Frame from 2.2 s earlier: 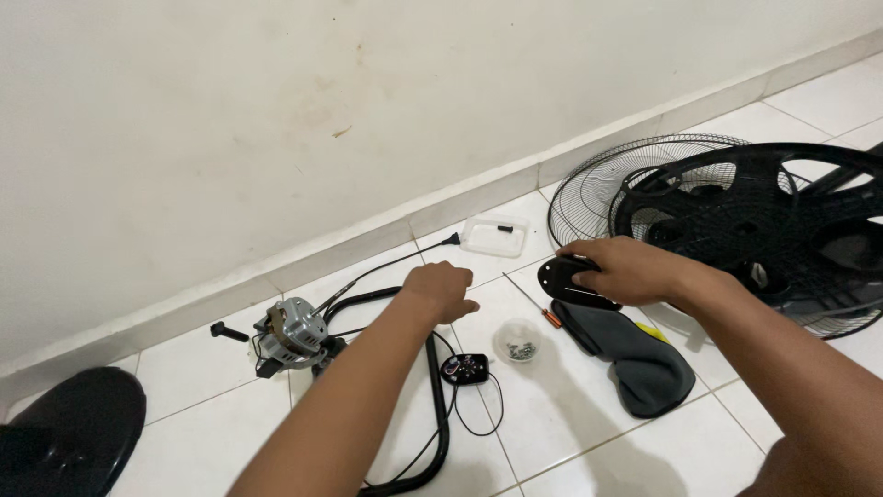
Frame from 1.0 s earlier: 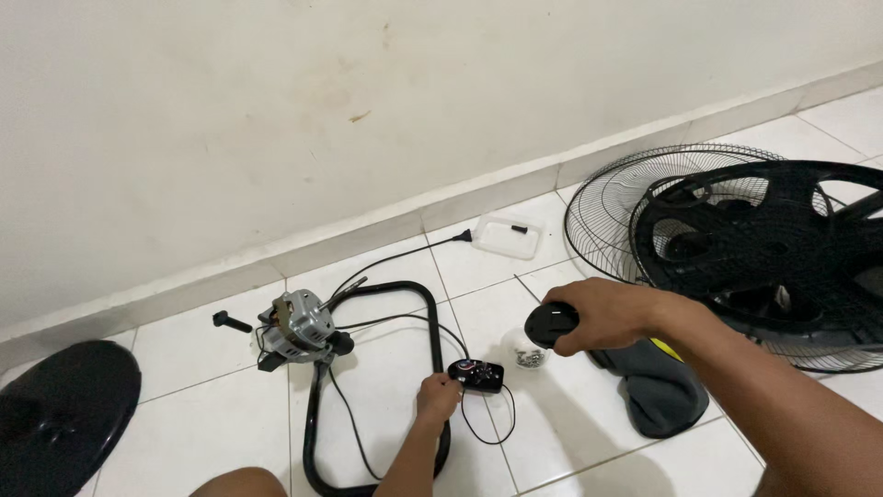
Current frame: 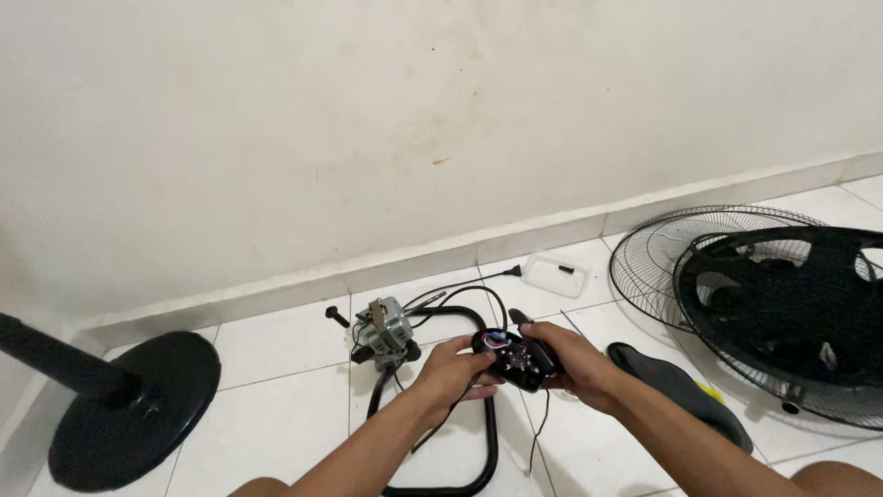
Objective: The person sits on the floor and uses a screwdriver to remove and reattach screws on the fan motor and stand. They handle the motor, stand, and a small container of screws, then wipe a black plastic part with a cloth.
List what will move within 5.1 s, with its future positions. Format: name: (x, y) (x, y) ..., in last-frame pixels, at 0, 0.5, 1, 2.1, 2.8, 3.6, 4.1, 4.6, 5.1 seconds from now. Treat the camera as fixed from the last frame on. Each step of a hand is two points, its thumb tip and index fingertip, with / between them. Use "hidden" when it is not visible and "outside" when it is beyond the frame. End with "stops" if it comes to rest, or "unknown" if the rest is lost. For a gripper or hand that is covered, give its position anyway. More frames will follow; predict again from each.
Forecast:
black plastic switch box cover: (535, 340) (535, 320) (538, 327) (518, 318) (511, 318) (514, 323) (512, 326) (497, 342) (514, 350)
black wired switch box: (510, 358) (497, 331) (504, 317) (509, 315) (508, 316) (511, 319) (508, 324) (496, 340) (516, 343)
left hand: (491, 355)/(492, 345) (492, 333)/(493, 320) (492, 318)/(510, 311) (499, 322)/(495, 306) (505, 314)/(500, 310) (521, 335)/(505, 313) (507, 312)/(504, 320) (504, 338)/(491, 337) (523, 351)/(501, 339)
right hand: (529, 327)/(519, 342) (524, 346)/(534, 275) (531, 353)/(534, 295) (533, 350)/(531, 284) (527, 344)/(530, 315) (540, 348)/(529, 321) (546, 322)/(534, 323) (596, 370)/(602, 371) (592, 395)/(596, 389)

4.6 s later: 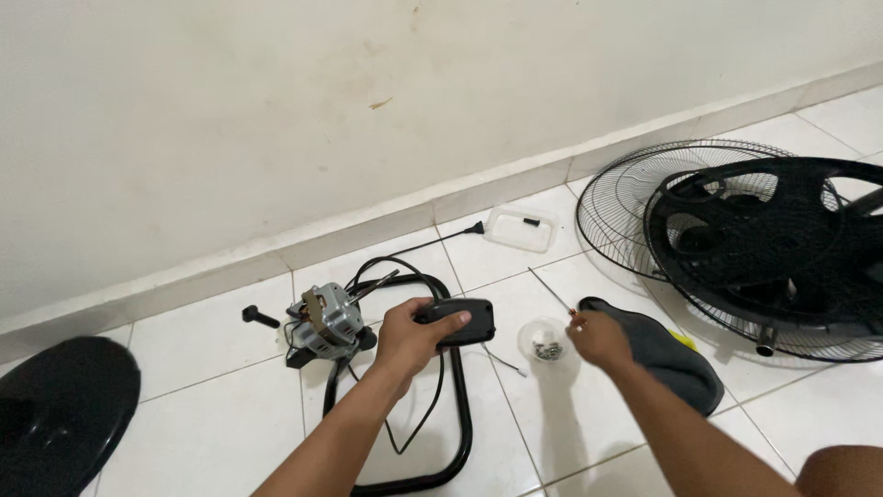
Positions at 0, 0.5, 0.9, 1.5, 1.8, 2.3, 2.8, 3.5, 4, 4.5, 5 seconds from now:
black plastic switch box cover: (458, 320) (479, 325) (487, 326) (483, 328) (481, 330) (477, 327) (473, 329) (473, 330) (467, 326) (461, 318) (473, 325)
black wired switch box: (455, 327) (477, 331) (486, 332) (482, 334) (480, 336) (476, 334) (472, 335) (472, 336) (466, 332) (460, 325) (472, 332)
small round clear screw container: (545, 344) (545, 344) (542, 335) (522, 351) (522, 352) (517, 351) (514, 352) stops
small screw: hidden hidden hidden hidden hidden hidden hidden hidden hidden (537, 257) (518, 281)
left hand: (466, 317)/(451, 314) (489, 326)/(463, 312) (498, 329)/(480, 324) (491, 331)/(472, 321) (490, 333)/(469, 323) (486, 331)/(463, 317) (482, 333)/(462, 321) (482, 333)/(463, 323) (475, 327)/(463, 320) (463, 315)/(448, 304) (475, 322)/(461, 313)
right hand: (566, 326)/(572, 326) (563, 350)/(566, 343) (544, 360)/(545, 354) (542, 350)/(535, 349) (535, 354)/(532, 345) (527, 359)/(529, 354) (518, 353)/(517, 344) (516, 348)/(516, 346) (520, 300)/(522, 300) (546, 256)/(533, 257) (525, 284)/(517, 278)

